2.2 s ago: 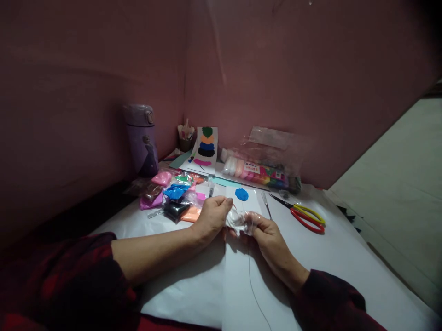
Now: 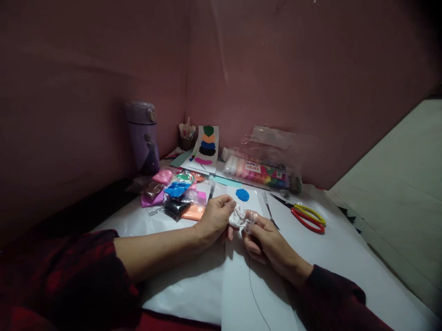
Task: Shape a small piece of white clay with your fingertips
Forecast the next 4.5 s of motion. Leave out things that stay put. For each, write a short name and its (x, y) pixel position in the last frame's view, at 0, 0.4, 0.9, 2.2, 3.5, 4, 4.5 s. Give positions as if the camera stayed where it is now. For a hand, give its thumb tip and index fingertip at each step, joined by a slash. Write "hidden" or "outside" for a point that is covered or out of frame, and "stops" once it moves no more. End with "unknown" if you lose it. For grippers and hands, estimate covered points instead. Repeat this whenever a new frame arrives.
right hand: (241, 222)/(236, 225) (246, 214)/(244, 219) (240, 222)/(236, 229) (243, 220)/(238, 228) (245, 219)/(241, 221) (239, 225)/(228, 232) (245, 216)/(241, 221)

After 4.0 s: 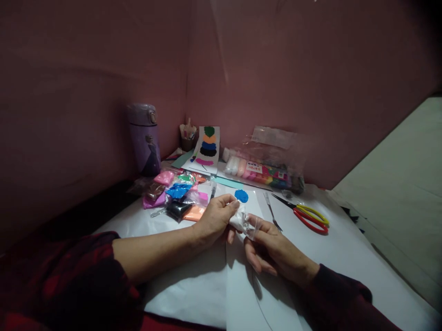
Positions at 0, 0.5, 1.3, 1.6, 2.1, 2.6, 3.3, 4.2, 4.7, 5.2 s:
white clay in clear plastic packet: (241, 221) (243, 211) (244, 215) (243, 212) (243, 215) (244, 212) (243, 216) (241, 217) (242, 219) (242, 215)
right hand: (242, 225)/(231, 233) (247, 217)/(244, 222) (246, 221)/(242, 220) (248, 217)/(245, 217) (247, 222)/(245, 218) (249, 218)/(248, 218) (247, 224)/(247, 224) (243, 223)/(239, 227) (243, 224)/(236, 229) (244, 221)/(238, 223)

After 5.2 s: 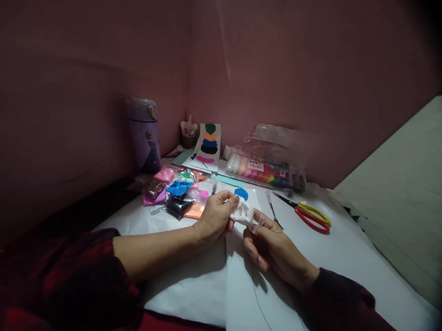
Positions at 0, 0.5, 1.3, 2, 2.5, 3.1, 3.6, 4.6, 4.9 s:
white clay in clear plastic packet: (243, 213) (244, 218) (249, 205) (246, 201) (246, 212) (239, 238) (242, 240) (246, 246) (247, 246)
left hand: (242, 193)/(236, 207) (246, 194)/(236, 207) (244, 195)/(237, 190) (238, 198)/(236, 201) (239, 205)/(239, 207) (254, 209)/(242, 213) (253, 209)/(241, 214) (254, 217)/(244, 216) (254, 215)/(243, 215)
right hand: (245, 220)/(239, 221) (244, 224)/(239, 222) (252, 215)/(249, 217) (265, 208)/(261, 203) (255, 215)/(254, 203) (247, 229)/(241, 226) (245, 228)/(242, 226) (246, 230)/(244, 226) (244, 232)/(243, 225)

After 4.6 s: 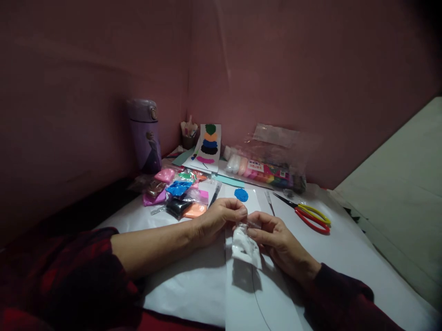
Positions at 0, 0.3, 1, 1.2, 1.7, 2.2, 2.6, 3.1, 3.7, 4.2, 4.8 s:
white clay in clear plastic packet: (245, 246) (246, 245) (243, 224) (244, 221) (247, 216) (245, 219) (238, 230) (235, 234) stops
left hand: (253, 216)/(243, 215) (254, 214)/(242, 214) (253, 204)/(246, 202) (257, 211)/(247, 207) (249, 215)/(247, 207) (250, 219)/(247, 211) (250, 208)/(246, 211) (246, 211)/(242, 214) stops
right hand: (245, 229)/(244, 226) (244, 232)/(242, 224) (251, 218)/(253, 213) (251, 217)/(253, 212) (253, 215)/(255, 207) (251, 218)/(250, 212) (248, 226)/(243, 217) (243, 230)/(242, 226) (240, 231)/(235, 219) (239, 231)/(238, 230) (239, 231)/(235, 227)

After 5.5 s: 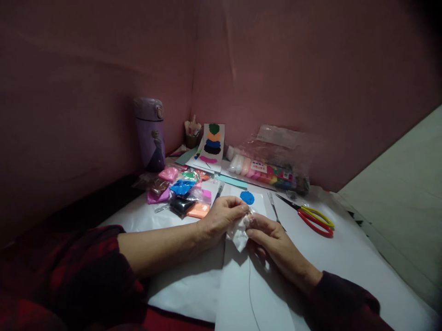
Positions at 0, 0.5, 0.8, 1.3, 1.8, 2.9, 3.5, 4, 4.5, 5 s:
white clay in clear plastic packet: (240, 232) (250, 214) (254, 212) (254, 210) (255, 213) (253, 217) (253, 221) stops
left hand: (255, 207)/(246, 211) (255, 214)/(245, 206) (256, 200)/(245, 207) (258, 199)/(246, 204) (254, 198)/(245, 200) (249, 211)/(246, 210) (253, 211)/(247, 210) (254, 210)/(247, 209) (260, 215)/(248, 208) (249, 219)/(251, 219)
right hand: (244, 230)/(244, 231) (251, 219)/(251, 212) (256, 215)/(256, 210) (261, 210)/(264, 204) (276, 202)/(265, 205) (260, 217)/(254, 212) (260, 217)/(253, 214) (258, 218)/(251, 212) (261, 219)/(255, 213) (259, 221)/(252, 219)

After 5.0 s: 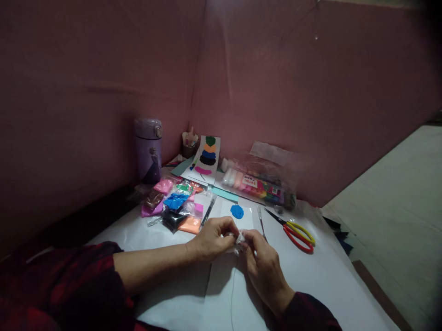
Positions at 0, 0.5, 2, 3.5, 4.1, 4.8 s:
white clay in clear plastic packet: (239, 243) (241, 242) (239, 237) (241, 241) (239, 234) (239, 233)
left hand: (235, 240)/(237, 239) (239, 240)/(241, 238) (237, 229)/(235, 228) (237, 244)/(236, 238) (240, 232)/(233, 227) (243, 237)/(235, 226)
right hand: (245, 241)/(239, 239) (245, 242)/(243, 243) (238, 237)/(235, 236) (240, 243)/(240, 249) (240, 232)/(238, 234) (239, 234)/(241, 240)

